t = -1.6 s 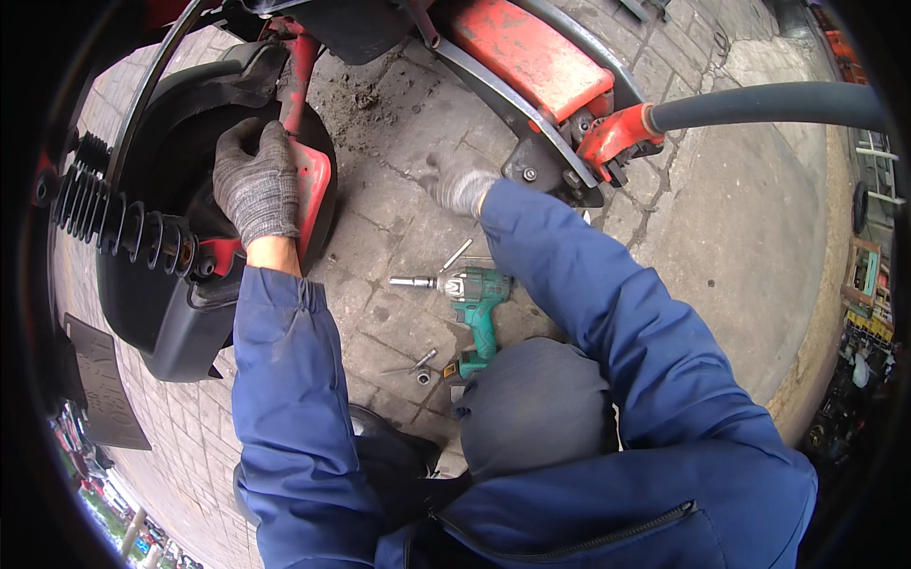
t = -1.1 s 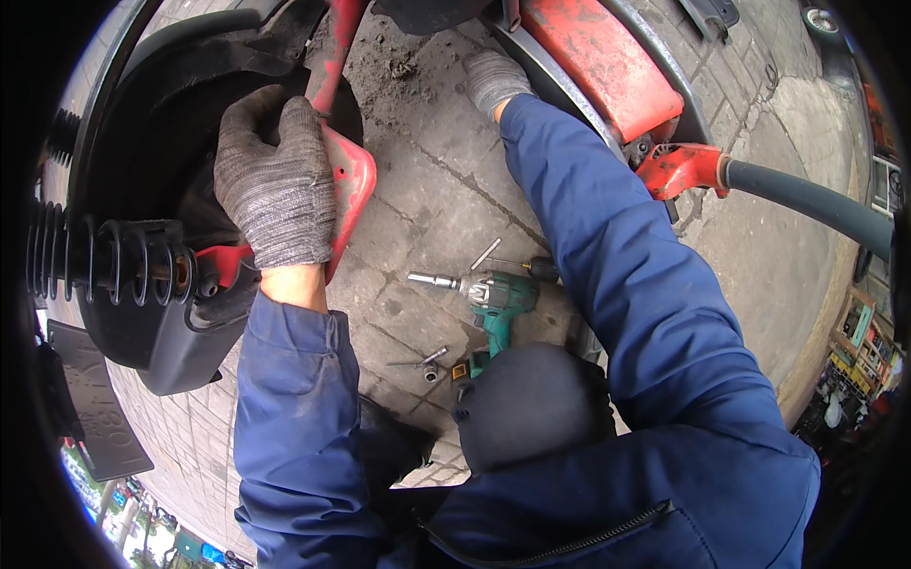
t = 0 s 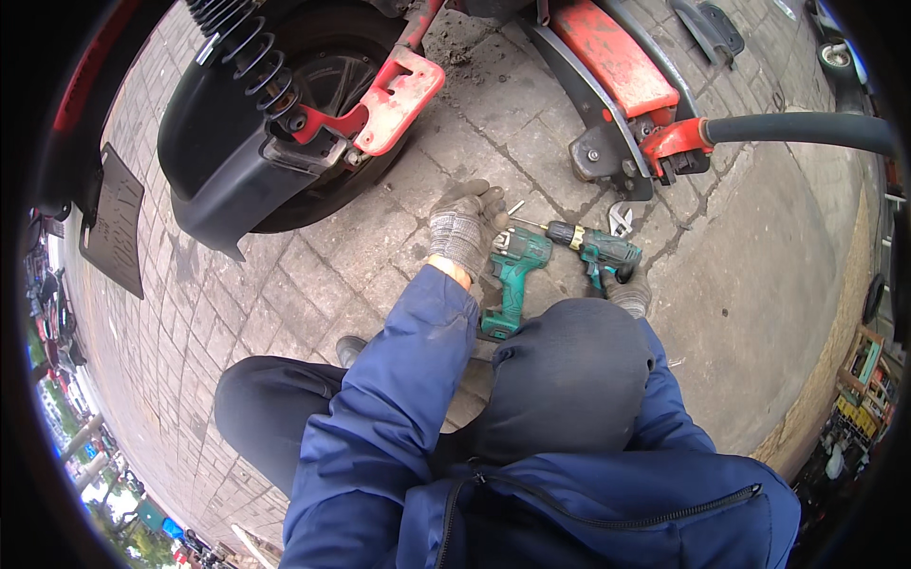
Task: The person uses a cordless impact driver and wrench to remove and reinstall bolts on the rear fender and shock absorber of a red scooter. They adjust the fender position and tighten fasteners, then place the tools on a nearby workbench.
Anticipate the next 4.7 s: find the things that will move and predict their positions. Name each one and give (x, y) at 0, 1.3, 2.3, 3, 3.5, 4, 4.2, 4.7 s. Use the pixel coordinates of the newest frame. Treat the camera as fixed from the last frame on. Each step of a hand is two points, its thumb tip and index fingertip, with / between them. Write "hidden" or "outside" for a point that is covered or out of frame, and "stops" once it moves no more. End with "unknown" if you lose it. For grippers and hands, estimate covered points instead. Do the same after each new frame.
green cordless impact wrench: (518, 256) (518, 256) (517, 253) (532, 251) (563, 260) (557, 257) (561, 258) (552, 256)
teal cordless drill with yellow collar: (598, 248) (624, 270) stops
long chrome socket: (462, 226) (462, 226) (462, 226) (458, 223) (463, 271) (485, 287) (485, 287) (486, 275)
thin metal driver bit: hidden hidden hidden hidden hidden (432, 269) (446, 272) (447, 250)
left hand: (480, 194)/(484, 183) (436, 236)/(439, 236) (408, 312)/(408, 296) (448, 217)/(450, 218) (477, 266)/(466, 266) (446, 282)/(432, 277) (462, 279)/(447, 279) (494, 281)/(470, 280)
right hand: (601, 271)/(619, 270) (611, 295)/(610, 283) (499, 289)/(507, 282) (508, 303)/(504, 286) (523, 301)/(521, 282) (531, 293)/(529, 273) (534, 292)/(533, 271) (526, 293)/(525, 277)

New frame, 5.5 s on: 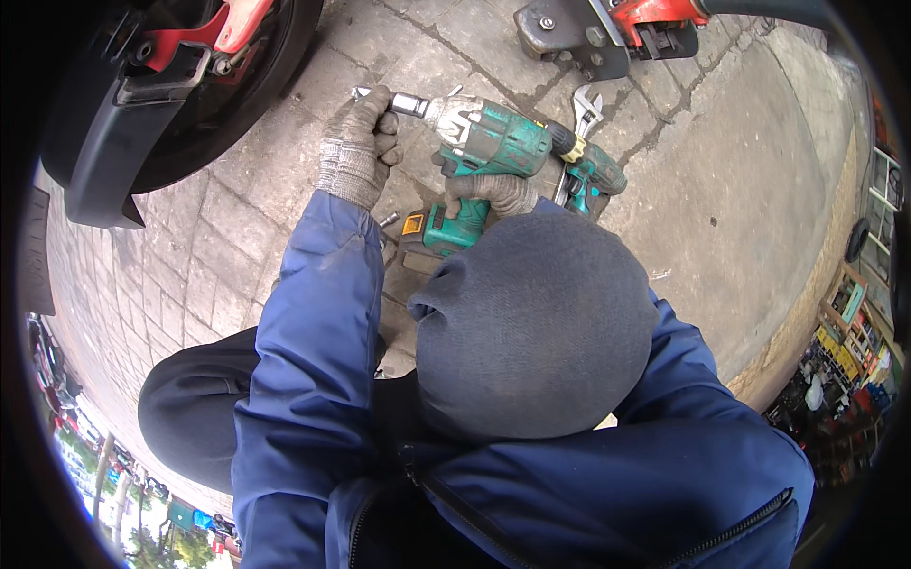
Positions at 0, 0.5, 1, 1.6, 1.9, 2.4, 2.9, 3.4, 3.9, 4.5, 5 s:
green cordless impact wrench: (491, 142) (476, 149) (477, 150) (501, 133) (503, 131) (481, 135) (469, 128) (435, 130) (409, 128) (390, 107) (400, 105)
long chrome socket: (400, 102) (370, 130) (380, 119) (417, 78) (421, 76) (379, 94) (346, 97) (291, 108) (255, 87) (251, 72) (249, 66)
thin metal driver bit: (357, 92) (319, 124) (347, 115) (370, 79) (377, 75) (328, 96) (301, 92) (254, 101) (238, 79) (219, 53) (227, 52)
left hand: (374, 93)/(382, 105) (293, 106)/(315, 100) (323, 119)/(355, 116) (301, 113)/(297, 98) (304, 121)/(298, 122) (296, 109)/(307, 104) (275, 92)/(283, 88) (229, 93)/(238, 93) (216, 63)/(226, 55) (228, 50)/(218, 51) (199, 77)/(197, 96)
right hand: (454, 198)/(445, 158) (450, 209)/(436, 173) (449, 201)/(442, 175) (475, 176)/(465, 152) (474, 171)/(462, 155) (458, 192)/(440, 157) (439, 186)/(425, 158) (416, 173)/(397, 141) (406, 133)/(380, 120) (376, 147)/(352, 116) (363, 170)/(355, 143)

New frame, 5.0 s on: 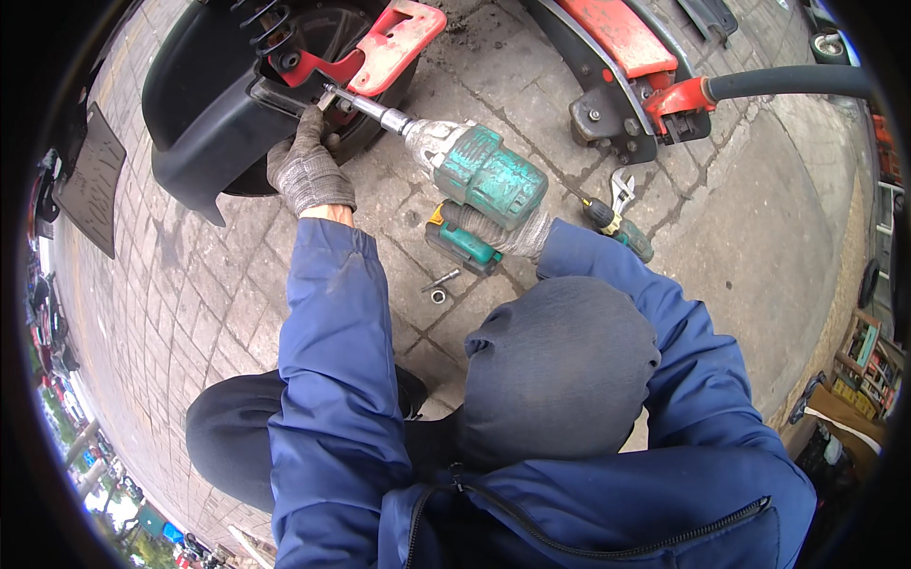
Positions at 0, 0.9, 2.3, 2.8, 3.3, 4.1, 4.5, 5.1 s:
green cordless impact wrench: (481, 174) (460, 197) (517, 220) (523, 243) stops
long chrome socket: (379, 112) (367, 121) (448, 178) (454, 224) hidden hidden hidden (464, 213)
thin metal driver bit: (342, 94) (338, 97) (392, 166) hidden hidden hidden hidden (431, 197)
left hand: (313, 107)/(305, 124) (313, 111)/(304, 114) (427, 158)/(424, 170) (436, 203)/(424, 221) (549, 80)/(536, 67) (553, 63)/(537, 57) (479, 114)/(476, 117) (414, 175)/(419, 183)
right hand: (447, 223)/(440, 200) (447, 218)/(434, 195) (490, 255)/(477, 239) (570, 156)/(573, 148) (604, 50)/(604, 52) (602, 49)/(603, 50) (604, 44)/(605, 49) (526, 281)/(532, 279)

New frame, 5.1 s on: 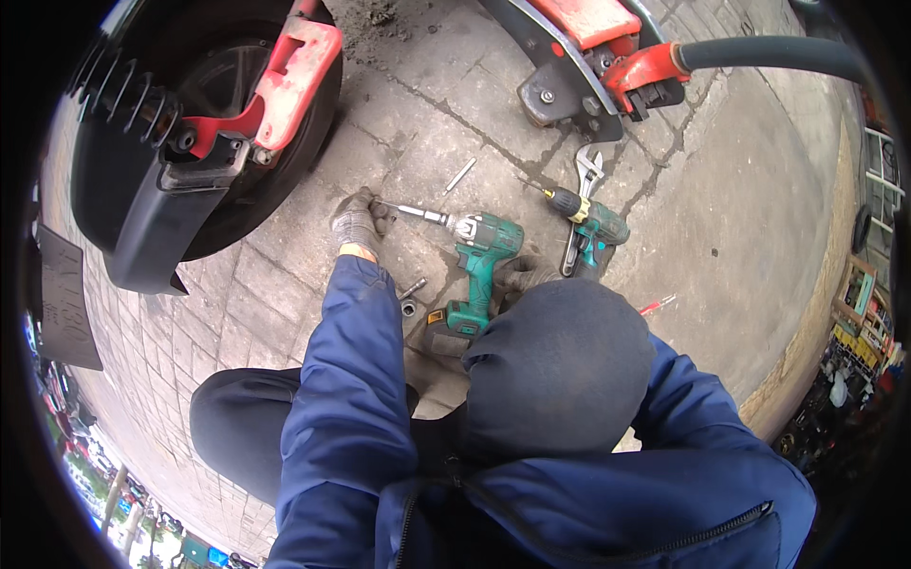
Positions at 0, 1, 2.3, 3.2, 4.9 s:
green cordless impact wrench: (485, 243) (448, 215) (399, 229) (389, 235) (417, 199)
long chrome socket: (424, 215) (316, 176) (283, 177) (285, 187) (280, 172)
thin metal driver bit: (387, 203) (276, 160) (250, 158) hidden hidden
left hand: (365, 185)/(372, 192) (252, 152)/(261, 150) (236, 162)/(243, 161) (252, 158)/(263, 156) (250, 138)/(261, 139)
right hand: (496, 277)/(503, 272) (420, 252)/(401, 227) (382, 236)/(372, 208) (389, 236)/(377, 193) (424, 221)/(406, 171)

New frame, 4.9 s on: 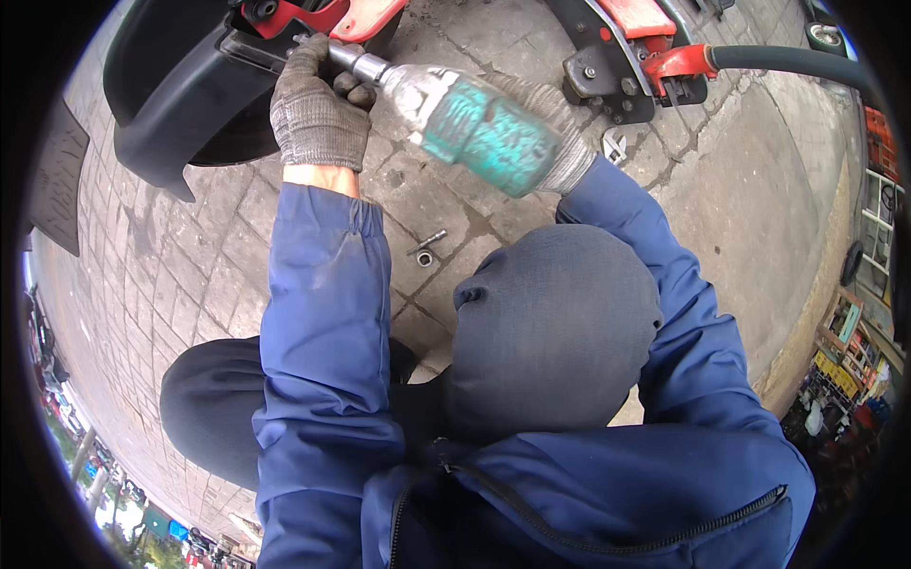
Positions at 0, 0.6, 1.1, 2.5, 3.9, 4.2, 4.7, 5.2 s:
green cordless impact wrench: (473, 128) (523, 185) stops
long chrome socket: (356, 61) (464, 148) stops
grey plastic swingarm cover: outside outside outside outside (745, 131) (596, 66) outside outside
left hand: (319, 37)/(328, 41) (381, 157)/(381, 164) (503, 32)/(490, 43) (712, 1)/outside (695, 122)/(715, 116) (541, 51)/(537, 10) (200, 1)/outside outside
right hand: (469, 157)/(461, 105) (491, 218)/(481, 209) (535, 211)/(527, 211) (730, 153)/(742, 159) (730, 188)/(704, 171) (628, 122)/(605, 85) outside outside

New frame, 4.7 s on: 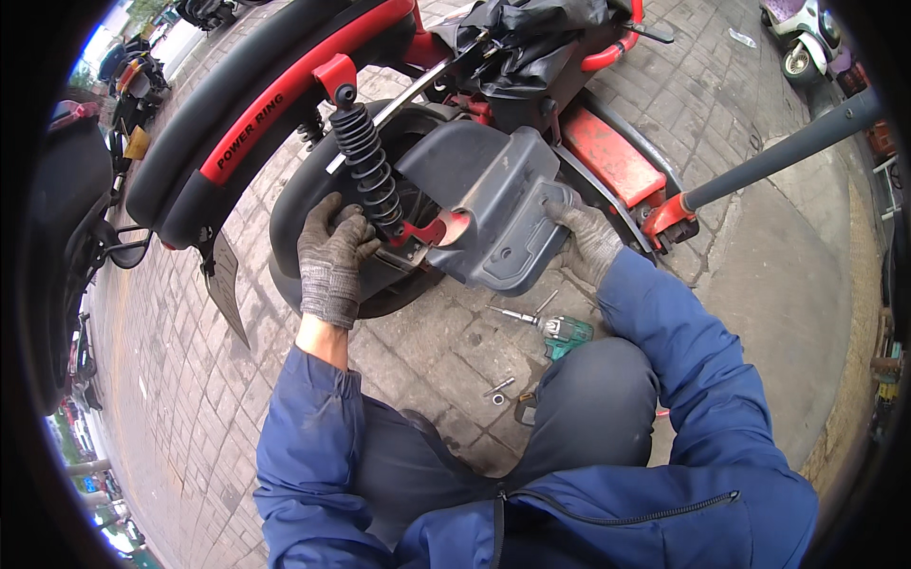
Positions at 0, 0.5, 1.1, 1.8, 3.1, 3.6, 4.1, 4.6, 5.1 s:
grey plastic swingarm cover: (491, 203) (471, 205) (445, 198) (443, 206) (442, 202) (436, 201) (435, 218) (432, 218) (438, 206)
left hand: (357, 217)/(339, 196) (350, 212)/(332, 169) (349, 217)/(327, 167) (381, 250)/(372, 239) (381, 259)/(368, 238) (383, 257)/(368, 239) (387, 260)/(349, 235) (374, 251)/(346, 231) (335, 190)/(314, 165)
right hand: (550, 204)/(538, 201) (529, 207)/(519, 199) (485, 187)/(479, 194) (475, 207)/(508, 227) (458, 135)/(470, 115) (425, 134)/(426, 110) (390, 158)/(412, 100) (390, 158)/(412, 99) (417, 115)/(413, 106)

